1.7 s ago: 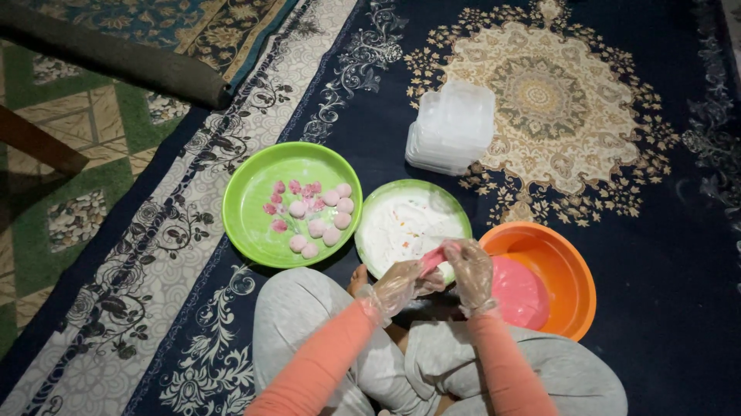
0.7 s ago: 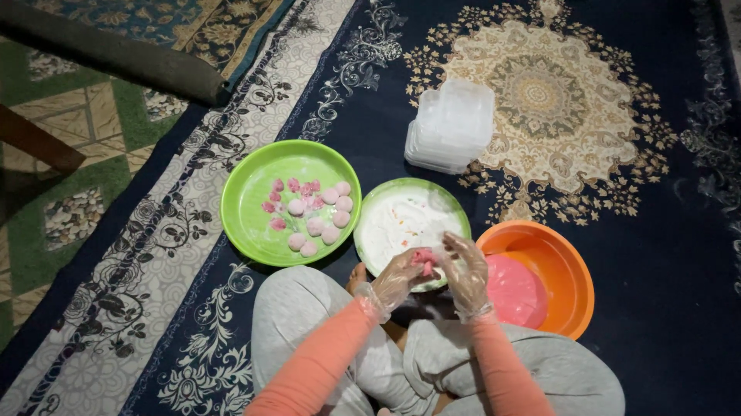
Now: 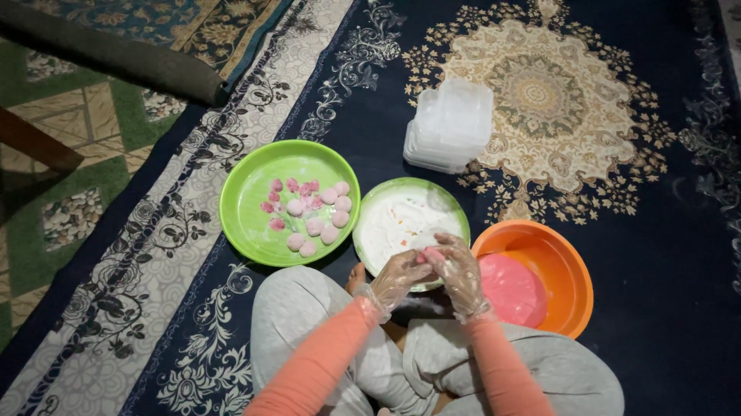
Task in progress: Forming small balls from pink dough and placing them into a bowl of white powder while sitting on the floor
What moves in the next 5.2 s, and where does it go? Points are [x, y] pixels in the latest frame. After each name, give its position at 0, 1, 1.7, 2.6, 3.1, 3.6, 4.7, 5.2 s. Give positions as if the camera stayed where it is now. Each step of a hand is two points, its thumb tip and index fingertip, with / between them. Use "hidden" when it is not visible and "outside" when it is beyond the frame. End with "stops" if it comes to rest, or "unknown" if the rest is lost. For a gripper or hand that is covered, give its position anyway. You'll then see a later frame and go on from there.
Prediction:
small piece of pink dough: [431, 255] [445, 261] [415, 250] [434, 263] [444, 259] [434, 257] [428, 264] [434, 261]
left hand: [440, 267]/[434, 264] [444, 278]/[442, 286] [414, 243]/[419, 256] [434, 264]/[429, 280] [439, 271]/[440, 282] [429, 260]/[435, 263] [425, 255]/[433, 270] [431, 268]/[428, 278]
right hand: [427, 256]/[432, 247] [466, 237]/[461, 242] [443, 249]/[423, 234] [435, 256]/[430, 259] [463, 241]/[456, 234] [442, 243]/[448, 243] [419, 266]/[420, 252] [450, 259]/[437, 256]

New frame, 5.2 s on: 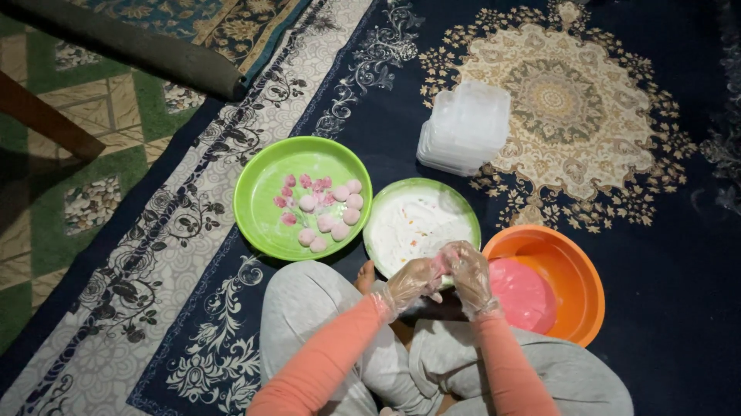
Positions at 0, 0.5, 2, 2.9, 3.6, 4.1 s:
small piece of pink dough: [443, 261] [452, 259] [431, 251] [435, 257] [445, 257] [455, 254]
left hand: [440, 269]/[437, 278] [442, 266]/[438, 280] [433, 252]/[429, 244] [431, 251]/[432, 247] [437, 257]/[439, 262] [438, 255]/[441, 263]
right hand: [460, 259]/[447, 256] [466, 241]/[465, 246] [431, 255]/[446, 239] [422, 268]/[434, 244] [454, 248]/[453, 246] [484, 241]/[479, 240]

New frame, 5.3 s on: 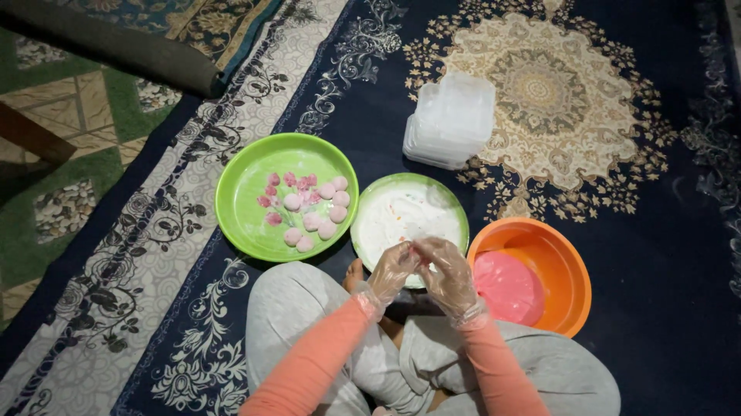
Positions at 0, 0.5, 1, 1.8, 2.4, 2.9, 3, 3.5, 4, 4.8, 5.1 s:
small piece of pink dough: [417, 251] [434, 259] [450, 258] [427, 248] [421, 259] [433, 254] [433, 257] [436, 254] [427, 248] [425, 265] [430, 261]
left hand: [424, 250]/[427, 253] [427, 260]/[429, 270] [431, 269]/[433, 278] [420, 247]/[428, 251] [428, 259]/[428, 258] [427, 257]/[428, 265] [425, 256]/[427, 265] [427, 256]/[432, 261] [434, 269]/[428, 258] [427, 254]/[428, 271] [428, 259]/[434, 267]
right hand: [416, 260]/[412, 240] [434, 258]/[443, 244] [478, 234]/[481, 234] [430, 253]/[437, 231] [419, 269]/[412, 243] [436, 257]/[447, 254] [445, 251]/[449, 246] [452, 244]/[456, 235] [429, 254]/[435, 232] [413, 273]/[414, 247] [425, 263]/[424, 249]

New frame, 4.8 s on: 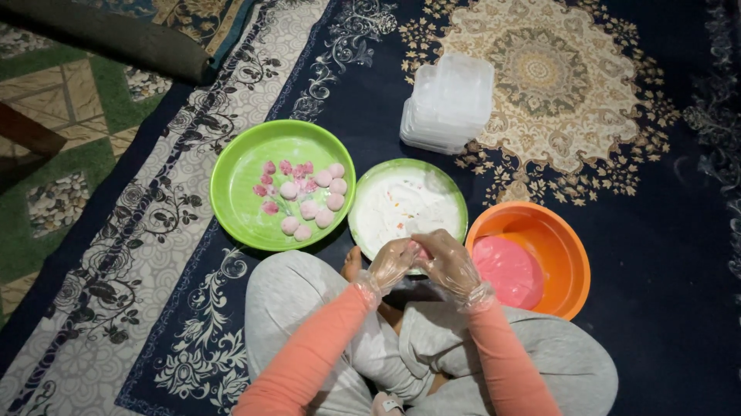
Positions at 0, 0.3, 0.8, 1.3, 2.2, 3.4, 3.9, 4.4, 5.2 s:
small piece of pink dough: [421, 252] [426, 248] [436, 244] [439, 239] [427, 244] [422, 243] [436, 233] [421, 236] [414, 242]
left hand: [423, 242]/[424, 258] [425, 246]/[431, 254] [418, 240]/[416, 257] [419, 243]/[423, 255] [428, 243]/[435, 246] [404, 231]/[407, 242] [419, 237]/[424, 234] [417, 239]/[420, 232] [422, 244]/[427, 236]
right hand: [409, 261]/[409, 235] [421, 250]/[420, 236] [456, 232]/[455, 230] [461, 227]/[460, 222] [424, 256]/[428, 218] [434, 245]/[433, 245] [450, 234]/[457, 224] [421, 247]/[422, 228] [413, 254]/[415, 226]

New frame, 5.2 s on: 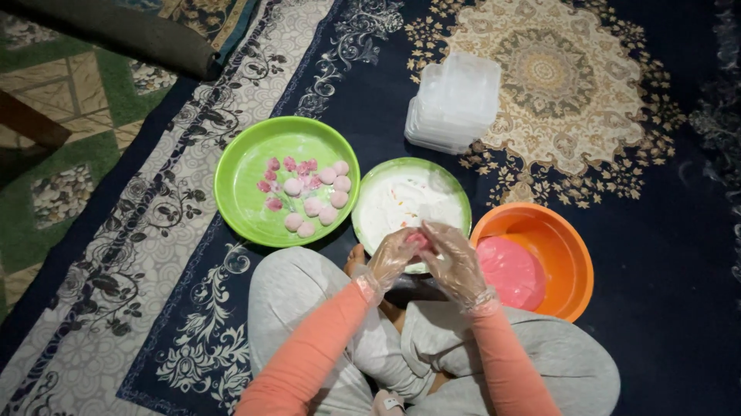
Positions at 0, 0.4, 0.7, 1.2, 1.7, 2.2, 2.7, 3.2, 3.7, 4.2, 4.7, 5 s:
small piece of pink dough: [418, 239] [435, 235] [427, 243] [425, 246] [431, 243] [434, 235] [426, 238] [424, 251] [431, 243] [441, 242] [424, 235] [421, 238]
left hand: [426, 242]/[431, 234] [427, 248]/[420, 216] [422, 238]/[433, 230] [423, 242]/[429, 248] [414, 240]/[418, 249] [416, 238]/[419, 241] [425, 237]/[431, 235] [425, 243]/[432, 249] [423, 243]/[428, 249] [423, 247]/[425, 249] [417, 233]/[424, 232] [426, 237]/[430, 231]
right hand: [418, 251]/[420, 223] [432, 243]/[435, 222] [419, 250]/[425, 232] [419, 250]/[422, 241] [456, 232]/[453, 234] [446, 243]/[452, 233] [426, 249]/[442, 217] [412, 261]/[418, 237] [442, 236]/[447, 231] [465, 233]/[467, 229] [434, 243]/[430, 231] [425, 246]/[436, 225]

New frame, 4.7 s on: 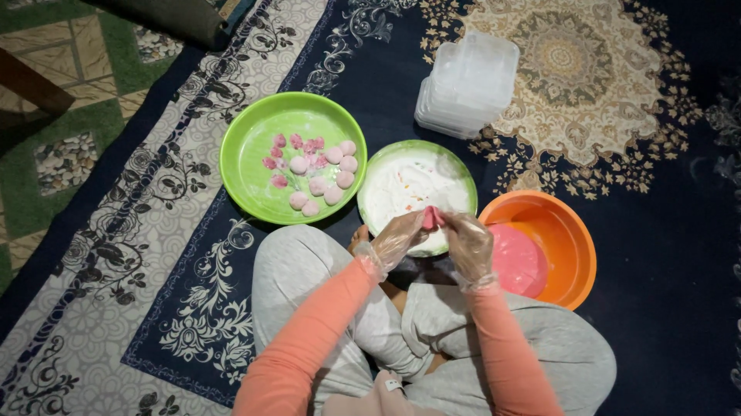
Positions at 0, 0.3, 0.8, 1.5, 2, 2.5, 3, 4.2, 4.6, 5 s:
small piece of pink dough: [432, 217] [429, 219] [437, 221] [427, 219] [424, 225] [425, 226] [428, 225] [430, 234] [431, 243] [423, 228]
right hand: [441, 225]/[438, 213] [432, 227]/[445, 206] [431, 230]/[441, 215] [432, 229]/[429, 223] [420, 237]/[436, 215] [435, 232]/[428, 226] [423, 230]/[430, 219] [432, 231]/[436, 204] [444, 228]/[444, 204] [413, 229]/[437, 204]

